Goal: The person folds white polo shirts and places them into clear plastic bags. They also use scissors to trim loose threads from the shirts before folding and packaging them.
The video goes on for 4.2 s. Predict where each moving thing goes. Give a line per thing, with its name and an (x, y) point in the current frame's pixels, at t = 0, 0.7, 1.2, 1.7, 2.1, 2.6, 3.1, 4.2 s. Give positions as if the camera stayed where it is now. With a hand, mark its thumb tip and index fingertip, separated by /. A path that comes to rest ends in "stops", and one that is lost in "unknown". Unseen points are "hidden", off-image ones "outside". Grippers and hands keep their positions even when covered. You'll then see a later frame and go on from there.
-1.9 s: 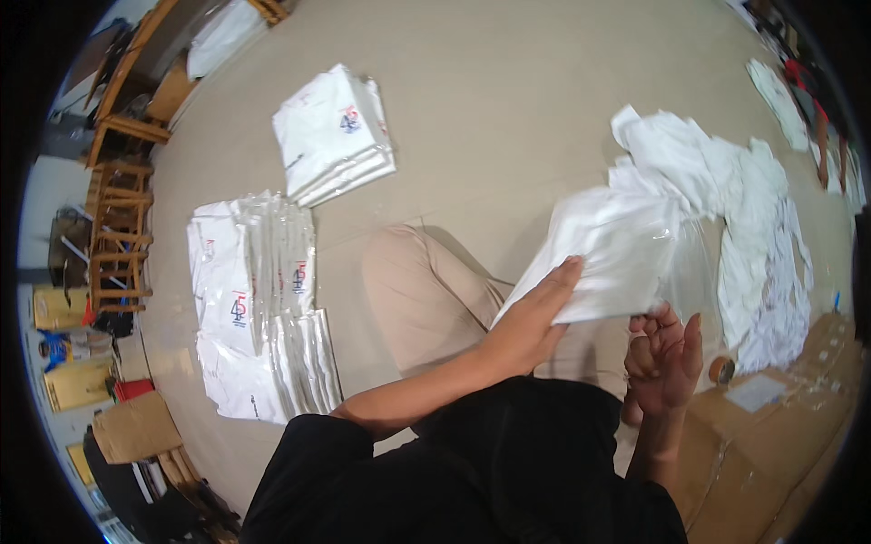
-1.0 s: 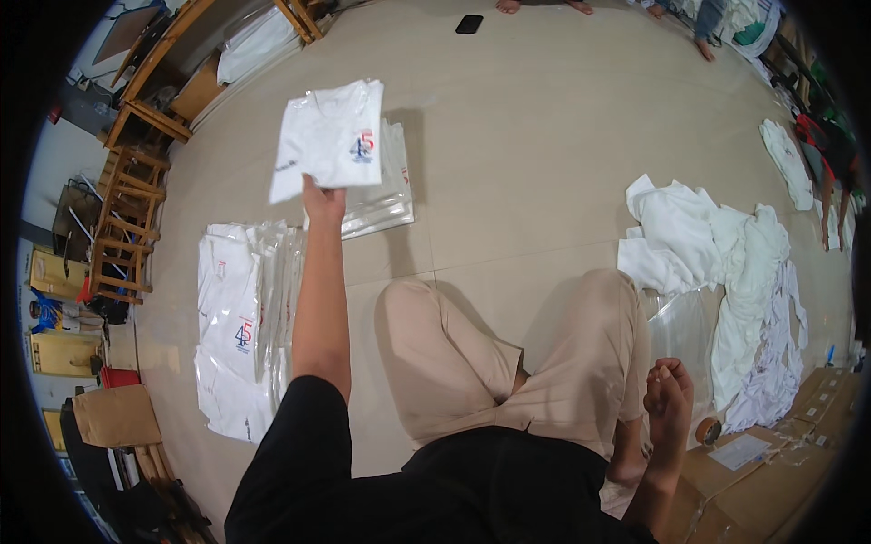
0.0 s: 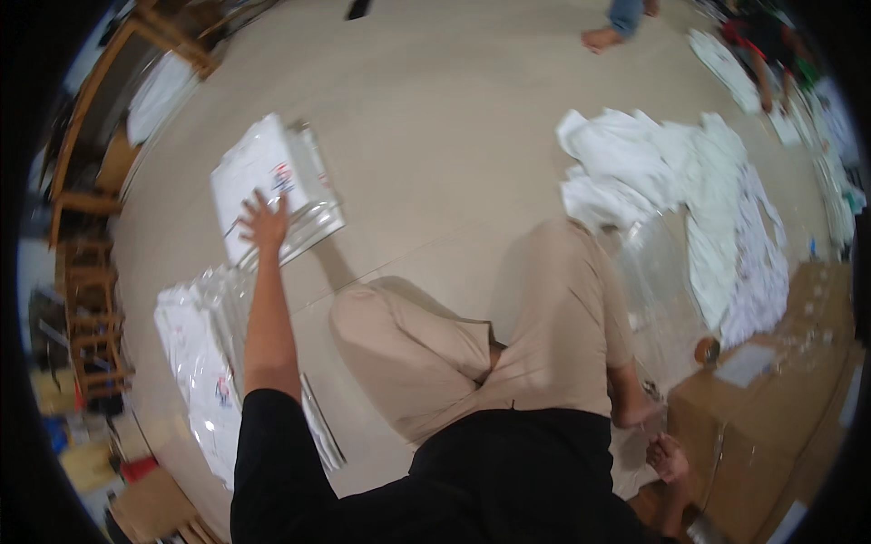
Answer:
white polo shirt with logo: (615, 166) (615, 166) (625, 169) (665, 188) (713, 153) (517, 112) (409, 305) (436, 338)
left hand: (283, 196)/(253, 190) (394, 253)/(384, 224) (418, 262)/(414, 246) (417, 255)/(415, 241) (633, 201)/(607, 139) outside (204, 391)/(234, 302) (365, 290)/(353, 280)
right hand: (663, 433)/(656, 443) (675, 357)/(680, 360) (623, 206)/(634, 214) (726, 133)/(715, 131) unknown

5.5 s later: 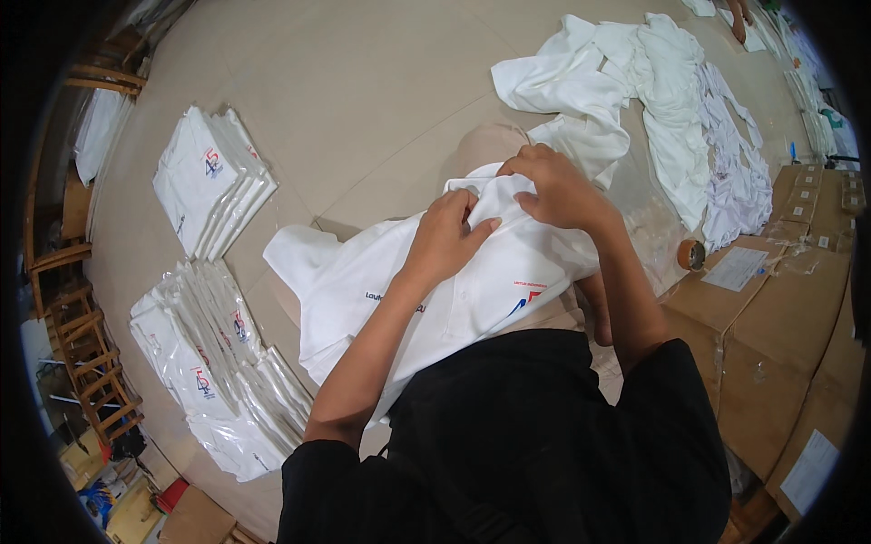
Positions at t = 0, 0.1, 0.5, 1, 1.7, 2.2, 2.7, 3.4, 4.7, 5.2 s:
white polo shirt with logo: (449, 292) (452, 296) (451, 302) (439, 296) (426, 301) (432, 305) (425, 305) (421, 299) (332, 253) (136, 161)
left hand: (492, 224)/(475, 207) (489, 235)/(479, 220) (481, 236)/(482, 220) (454, 183)/(451, 174) (440, 186)/(445, 175) (479, 228)/(496, 201) (482, 240)/(494, 214) (447, 183)/(456, 172) (282, 27)/(326, 13) unknown
right hand: (526, 189)/(508, 173) (529, 190)/(520, 179) (549, 227)/(558, 221) (534, 179)/(540, 175) (509, 221)/(505, 198) (526, 192)/(509, 199) (547, 190)/(527, 179) (493, 225)/(479, 209) (421, 186)/(446, 168) (368, 207)/(362, 193)

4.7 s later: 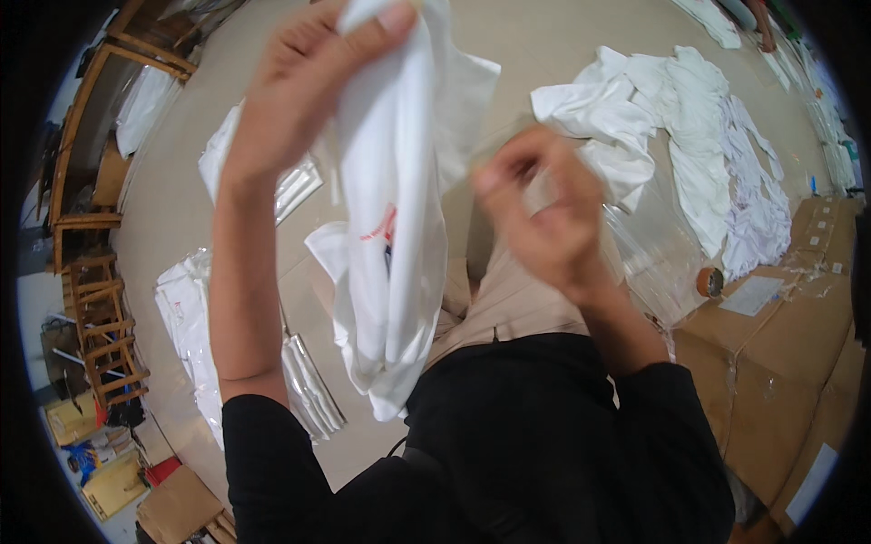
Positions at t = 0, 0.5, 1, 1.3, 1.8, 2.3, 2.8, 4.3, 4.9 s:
white polo shirt with logo: (395, 218) (205, 123) (278, 84) (329, 97) (333, 118) (349, 39) (474, 262) (454, 280) (450, 264)
right hand: (475, 173)/(496, 162) (418, 199)/(413, 188) (635, 140)/(637, 137) (699, 36)/(687, 30) (663, 17)/(634, 16) unknown

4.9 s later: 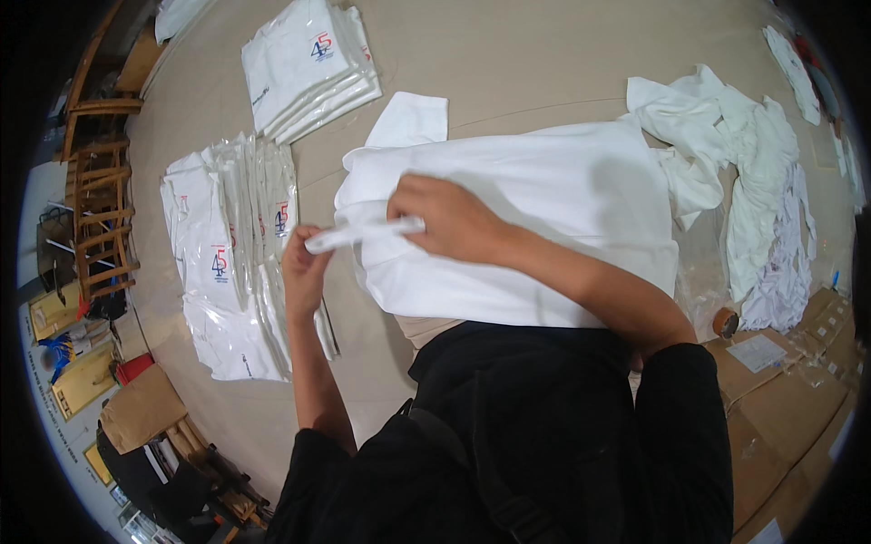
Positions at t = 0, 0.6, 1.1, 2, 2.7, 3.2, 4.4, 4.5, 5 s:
white polo shirt with logo: (510, 218) (522, 220) (523, 223) (527, 226) (512, 238) (511, 240) (546, 238) (549, 237) (566, 232)
left hand: (330, 246)/(324, 232) (386, 231)/(371, 196) (365, 129)/(385, 148) (286, 195)/(293, 176) (324, 208)/(333, 203) (326, 196)/(330, 202) (446, 247)/(455, 227) (442, 240)/(453, 223) (574, 202)/(578, 172)
right hand: (406, 234)/(399, 219) (415, 295)/(398, 236) (591, 108)/(607, 122) (696, 218)/(701, 213) (423, 192)/(439, 170) (628, 184)/(628, 169) (661, 245)/(660, 236) (669, 246)/(667, 239) (673, 287)/(668, 293)

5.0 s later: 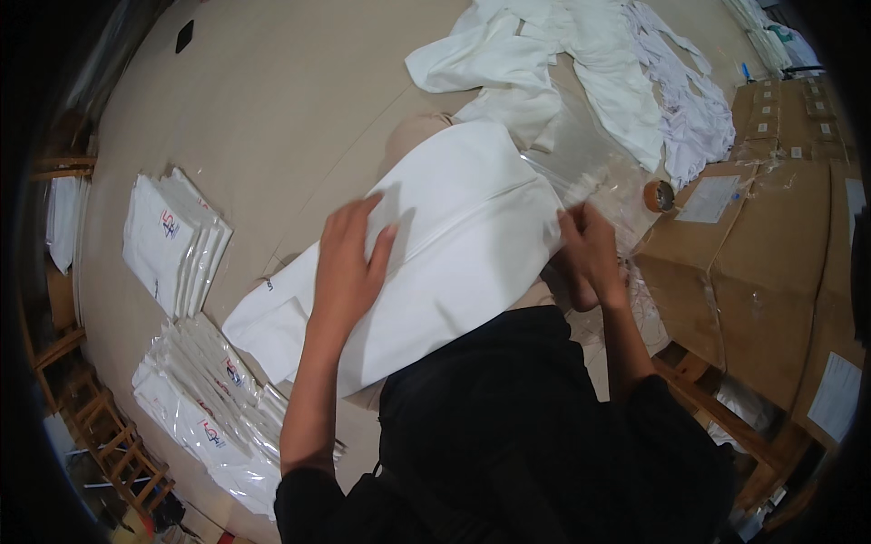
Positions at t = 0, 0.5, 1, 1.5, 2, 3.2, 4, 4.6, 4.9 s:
white polo shirt with logo: (415, 252) (435, 252) (424, 254) (420, 266) (422, 256) (403, 267) (407, 273) (364, 252) (309, 221)
left hand: (391, 230)/(379, 201) (487, 119)/(473, 113) (487, 117)/(472, 104) (493, 202)/(486, 198) (495, 142)/(467, 129) (460, 155)/(444, 142) (458, 142)/(441, 129) (367, 51)/(383, 59) (244, 21)/(264, 22)
right hand: (565, 213)/(566, 220) (555, 235)/(552, 257) (542, 171)/(551, 178) (516, 155)/(529, 162) (559, 239)/(544, 255) (534, 267)/(533, 242) (526, 269)/(531, 239) (507, 173)/(508, 145) (419, 56)/(425, 46)

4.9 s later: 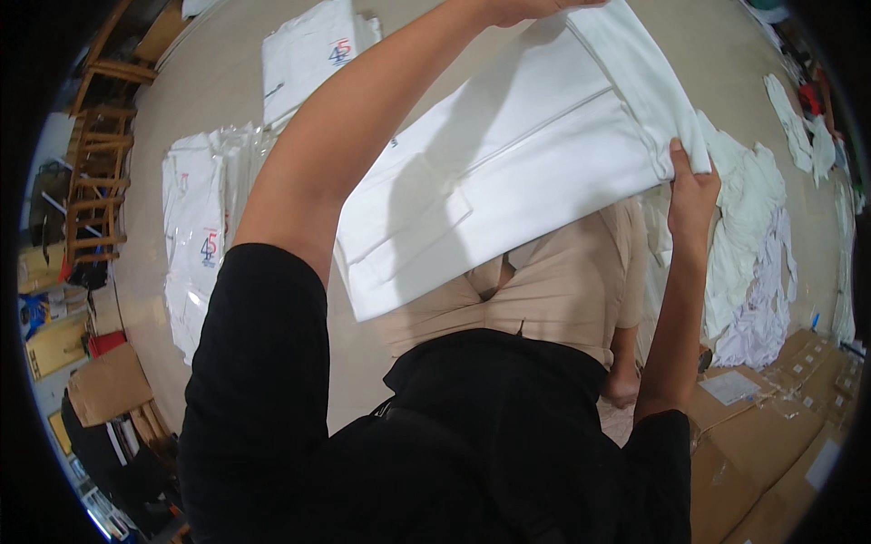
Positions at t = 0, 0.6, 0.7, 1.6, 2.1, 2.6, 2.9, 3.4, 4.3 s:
white polo shirt with logo: (497, 163) (399, 228) (409, 221) (412, 178) (619, 246) (574, 272) (576, 272) stops
left hand: outside/(610, 11) (315, 212)/(312, 203) (336, 210)/(329, 200) (315, 166)/(323, 155) (539, 120)/(538, 119) (539, 179)/(522, 177) (547, 178)/(533, 175) (543, 155)/(543, 163) (520, 256)/(509, 270)
right hand: (673, 142)/(675, 136) (377, 317)/(357, 300) (385, 317)/(365, 300) (495, 197)/(498, 183) (735, 253)/(730, 222) (659, 249)/(658, 246) (655, 244)/(643, 251) (679, 243)/(672, 247) (645, 293)/(627, 279)

